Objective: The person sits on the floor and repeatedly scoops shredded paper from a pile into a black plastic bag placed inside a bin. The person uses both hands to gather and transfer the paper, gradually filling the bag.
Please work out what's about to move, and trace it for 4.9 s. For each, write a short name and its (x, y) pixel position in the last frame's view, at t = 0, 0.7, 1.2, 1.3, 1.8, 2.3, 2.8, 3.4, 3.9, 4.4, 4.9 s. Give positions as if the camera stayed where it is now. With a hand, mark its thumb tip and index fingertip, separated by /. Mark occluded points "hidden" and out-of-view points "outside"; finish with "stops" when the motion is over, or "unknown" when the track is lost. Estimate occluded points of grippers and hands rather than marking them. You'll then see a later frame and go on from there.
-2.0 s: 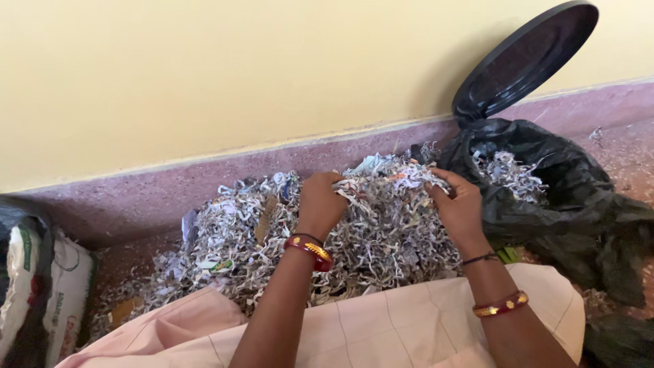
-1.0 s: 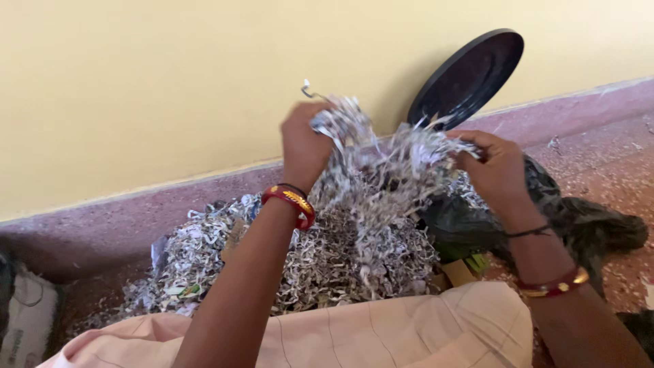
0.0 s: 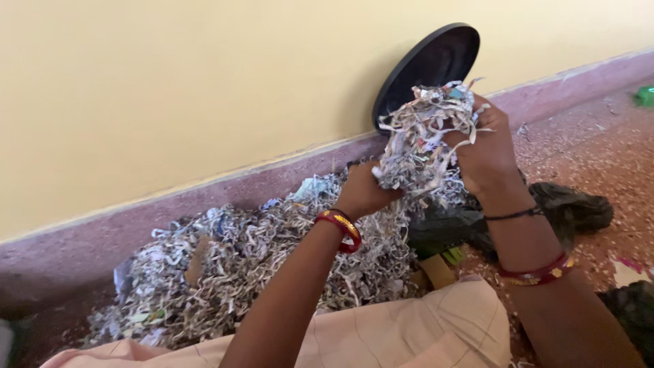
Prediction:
clump of shredded paper: (424, 138) (501, 111) (445, 161) (442, 164) (431, 186) (435, 176) (442, 175) stops
small clump of shredded paper: hidden hidden hidden hidden hidden hidden hidden hidden (254, 242) (267, 250) (295, 221)
left hand: (405, 193)/(388, 166) (465, 128)/(455, 103) (430, 184)/(422, 151) (423, 188)/(423, 158) (413, 189)/(410, 163) (410, 186)/(404, 158) (349, 190)/(338, 161) (255, 225)/(238, 202) (222, 247)/(221, 243) (224, 254)/(223, 244) (249, 220)/(244, 211)
right hand: (437, 133)/(437, 102) (524, 118)/(531, 97) (433, 194)/(437, 166) (426, 196)/(426, 172) (418, 217)/(418, 209) (430, 201)/(426, 185) (375, 195)/(371, 173) (306, 246)/(297, 227) (270, 285)/(261, 245) (308, 258)/(305, 248) (338, 201)/(336, 195)

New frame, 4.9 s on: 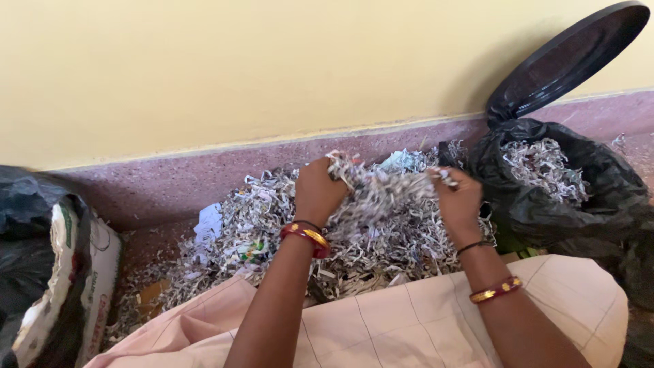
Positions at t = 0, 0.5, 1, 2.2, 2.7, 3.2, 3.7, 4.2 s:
small clump of shredded paper: (383, 189) (393, 195) (383, 206) (421, 191) (454, 184) (525, 152) outside (544, 161)
left hand: (340, 179)/(335, 168) (340, 188)/(334, 156) (365, 233)/(365, 184) (378, 189)/(375, 163) (405, 184)/(409, 163) (472, 151)/(474, 126) (634, 111)/(624, 84) (497, 156)/(493, 150)
right hand: (431, 177)/(430, 170) (446, 177)/(446, 172) (386, 231)/(394, 188) (452, 184)/(451, 170) (483, 179)/(476, 159) (554, 146)/(554, 128) outside (554, 182)/(550, 155)

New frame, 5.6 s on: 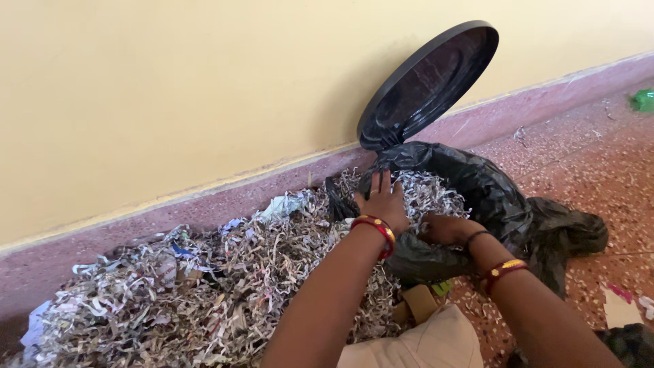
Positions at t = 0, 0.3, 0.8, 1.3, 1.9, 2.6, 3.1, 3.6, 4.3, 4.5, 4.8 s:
small clump of shredded paper: (424, 198) (424, 198) (422, 197) (443, 208) stops
tangled clump of shredded paper: hidden hidden hidden hidden (251, 277) (255, 286) (271, 260) (294, 240) (334, 249) (340, 249) (363, 259)
left hand: (405, 218)/(397, 183) (413, 218)/(397, 181) (389, 227)/(370, 183) (321, 228)/(304, 183) (246, 315)/(239, 271) (238, 314)/(236, 301) (251, 279)/(246, 242) (296, 292)/(281, 274) (280, 250)/(279, 251) (275, 240)/(280, 239) (356, 240)/(365, 227)
right hand: (421, 238)/(424, 228) (416, 231)/(418, 225) (432, 218)/(434, 202) (354, 248)/(353, 208) (261, 313)/(251, 274) (276, 311)/(262, 291) (289, 255)/(290, 239) (300, 240)/(297, 223) (369, 241)/(368, 228) (386, 248)/(387, 238) (353, 256)/(352, 229)

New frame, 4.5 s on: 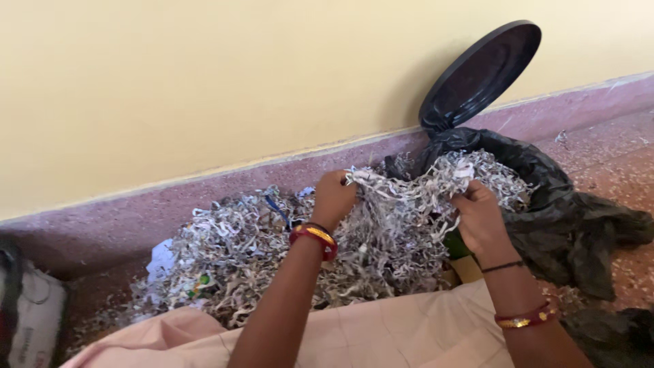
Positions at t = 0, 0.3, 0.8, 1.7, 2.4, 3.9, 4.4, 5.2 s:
tangled clump of shredded paper: (409, 194) (431, 197) (450, 179) (555, 122) (489, 156) (472, 180) (488, 167) (494, 176)
left hand: (358, 185)/(359, 187) (428, 178)/(434, 171) (413, 233)/(401, 226) (541, 145)/(527, 127) (465, 180)/(456, 152) (466, 213)/(463, 202) (480, 185)/(478, 180) (393, 189)/(376, 155)
right hand: (445, 196)/(446, 187) (420, 199)/(419, 178) (472, 173)/(476, 153) (555, 134)/(570, 122) (483, 189)/(477, 176) (473, 222)/(469, 208) (487, 207)/(479, 186) (397, 204)/(394, 162)

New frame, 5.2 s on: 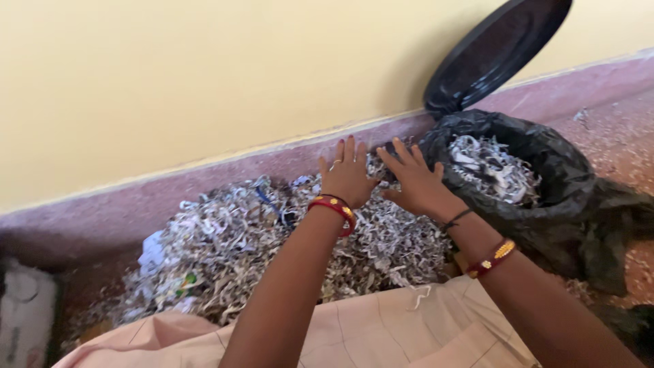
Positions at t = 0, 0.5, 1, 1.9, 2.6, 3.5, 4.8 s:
clump of shredded paper with cardboard scrap: hidden hidden (329, 229) (337, 212) (327, 220) (373, 172) (539, 124)
left hand: (378, 181)/(361, 144) (320, 251)/(313, 209) (329, 250)/(317, 221) (322, 243)/(313, 225) (317, 233)/(307, 212) (327, 187)/(314, 149) (494, 139)/(487, 99)
right hand: (382, 197)/(380, 151) (341, 236)/(328, 195) (343, 248)/(326, 214) (359, 209)/(351, 194) (353, 229)/(343, 213) (414, 170)/(409, 158) (572, 132)/(573, 112)

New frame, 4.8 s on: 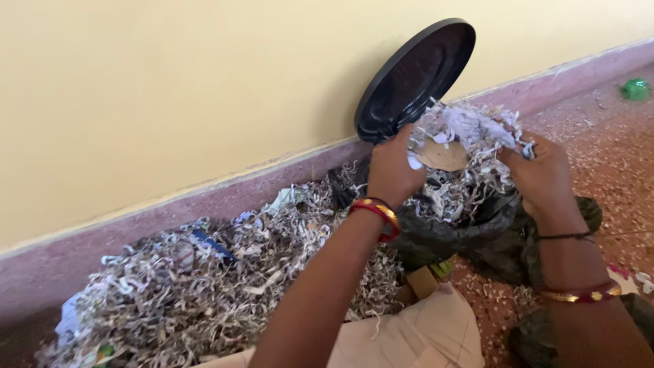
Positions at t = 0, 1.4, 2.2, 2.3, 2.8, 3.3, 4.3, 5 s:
clump of shredded paper with cardboard scrap: (462, 148) (428, 178) stops
clump of thin paper shreds: hidden hidden (256, 274) (256, 274) (256, 274) (253, 288) (226, 278) (225, 272)
black plastic bin liner: (465, 215) (437, 198) stops
left hand: (424, 164)/(414, 124) (320, 235)/(309, 200) (310, 247)/(301, 211) (303, 258)/(294, 219) (288, 281)/(289, 234) (287, 287)/(292, 263) (266, 243)/(270, 234) (266, 222)/(272, 207)
right hand: (495, 152)/(494, 132) (375, 185)/(387, 161) (333, 262)/(329, 228) (328, 268)/(323, 230) (312, 288)/(307, 238) (321, 295)/(314, 249) (327, 238)/(331, 223) (334, 216)/(336, 202)

